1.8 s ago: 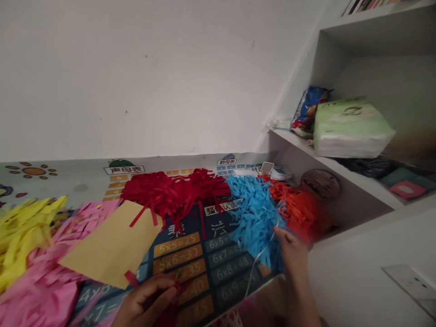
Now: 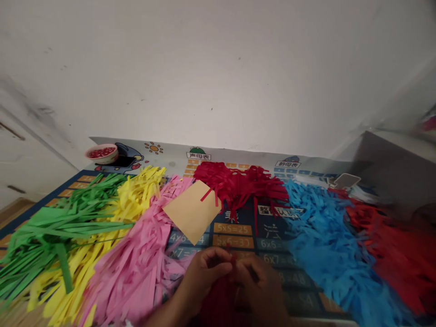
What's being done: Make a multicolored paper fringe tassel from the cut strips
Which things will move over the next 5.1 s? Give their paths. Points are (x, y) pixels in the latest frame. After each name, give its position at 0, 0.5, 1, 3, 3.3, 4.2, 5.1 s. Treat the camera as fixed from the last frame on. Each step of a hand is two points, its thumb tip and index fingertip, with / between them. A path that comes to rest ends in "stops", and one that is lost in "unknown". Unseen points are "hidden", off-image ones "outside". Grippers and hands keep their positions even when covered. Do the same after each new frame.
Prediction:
tan paper sheet: (193, 211) (193, 211) hidden (244, 178) stops
red fringe tassel: (222, 292) (230, 319) (217, 292) stops
thin white strip: (236, 272) (258, 280) hidden hidden hidden hidden hidden
left hand: (234, 268)/(230, 263) (234, 296)/(237, 297) unknown

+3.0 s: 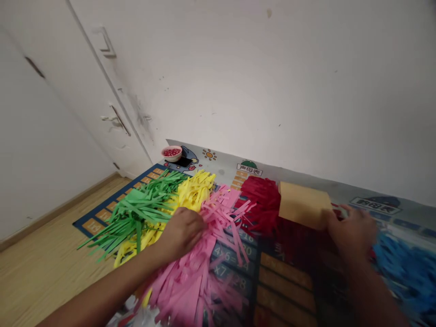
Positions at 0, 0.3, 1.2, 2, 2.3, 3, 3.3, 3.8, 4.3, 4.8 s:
pink fringed paper sheet: hidden hidden (197, 249) (196, 241) (227, 227) (298, 290) (316, 274) (299, 266) (314, 315) (286, 296)
left hand: (204, 227)/(207, 226) (214, 232)/(209, 238) (205, 224)/(207, 227) (193, 211)/(195, 212) (243, 170)/(239, 172) (298, 313)/(306, 323) (309, 293)/(317, 301) (313, 315)/(319, 307) outside (229, 260)/(243, 244)
right hand: (327, 205)/(333, 202) (267, 224)/(267, 220) (204, 262)/(209, 241) (179, 278)/(190, 240) (188, 274)/(196, 244) outside (340, 280)/(332, 261) (308, 287)/(311, 270) outside outside/(291, 313)

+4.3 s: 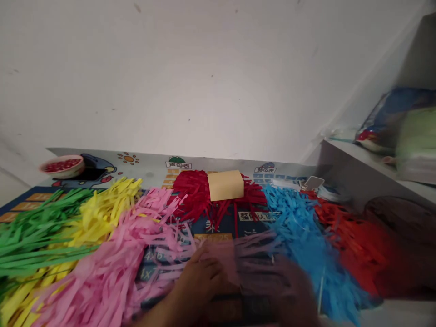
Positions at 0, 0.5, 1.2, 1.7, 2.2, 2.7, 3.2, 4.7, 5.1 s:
pink fringed paper sheet: (228, 261) (211, 260) (213, 253) (213, 254) (221, 254) (215, 250) (212, 250) (210, 244) (212, 245)
left hand: (227, 283)/(228, 280) (154, 261)/(169, 238) (199, 248)/(201, 253) (200, 245)/(199, 247) (207, 271)/(204, 260) (205, 264)/(206, 255) (198, 253)/(201, 254) (199, 247)/(203, 251) (197, 245)/(196, 251)
right hand: (248, 279)/(251, 253) (227, 278)/(215, 271) (228, 247)/(226, 249) (229, 244)/(228, 247) (237, 262)/(226, 251) (231, 256)/(222, 251) (224, 251)/(223, 255) (220, 246)/(219, 247) (227, 246)/(228, 245)

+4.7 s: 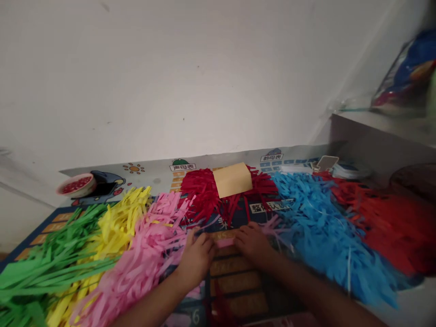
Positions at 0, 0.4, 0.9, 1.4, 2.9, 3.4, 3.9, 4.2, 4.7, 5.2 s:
pink fringed paper sheet: (225, 243) (227, 244) (228, 245) (226, 242) (248, 310) (240, 293) (218, 274) (222, 291) (228, 305) (228, 306)
left hand: (214, 247)/(218, 250) (212, 246)/(212, 251) (214, 249)/(220, 248) (220, 245)/(224, 249) (230, 286)/(246, 283) (239, 275)/(246, 273) (217, 251)/(219, 253) (231, 254)/(234, 258) (233, 265)/(239, 270) (234, 277)/(238, 274)
right hand: (235, 244)/(234, 245) (242, 242)/(243, 242) (238, 243)/(238, 244) (231, 242)/(231, 243) (239, 282)/(242, 295) (239, 271)/(241, 267) (286, 217)/(280, 219) (255, 242)/(250, 242) (239, 265)/(241, 266) (242, 269)/(242, 273)

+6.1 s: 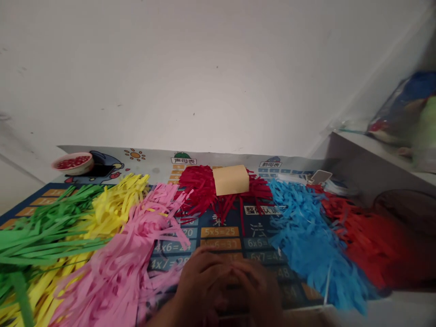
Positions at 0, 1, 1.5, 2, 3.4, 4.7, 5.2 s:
pink fringed paper sheet: (219, 295) (224, 275) (223, 278) (217, 285) hidden hidden hidden
yellow fringed paper sheet: hidden hidden hidden hidden hidden (87, 243) (96, 245)
left hand: (228, 272)/(233, 272) (233, 269)/(231, 278) (236, 262)/(228, 270) (227, 260)/(223, 258) (214, 314)/(218, 299) (83, 232)/(79, 235) (105, 236)/(101, 241)
right hand: (234, 266)/(229, 269) (289, 219)/(288, 221) (308, 215)/(307, 215) (263, 256)/(263, 264) unknown

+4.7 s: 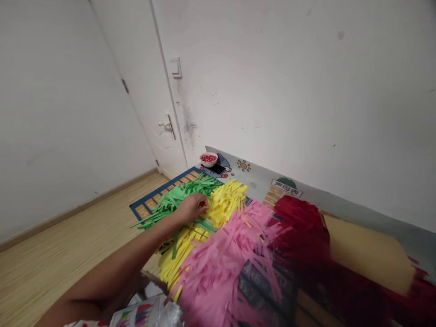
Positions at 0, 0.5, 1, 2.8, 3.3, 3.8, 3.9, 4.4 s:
yellow fringed paper sheet: (208, 216) (211, 222) (209, 217) outside outside outside outside outside
left hand: (209, 207)/(206, 208) (217, 219)/(215, 221) (213, 206)/(205, 207) outside outside outside outside outside

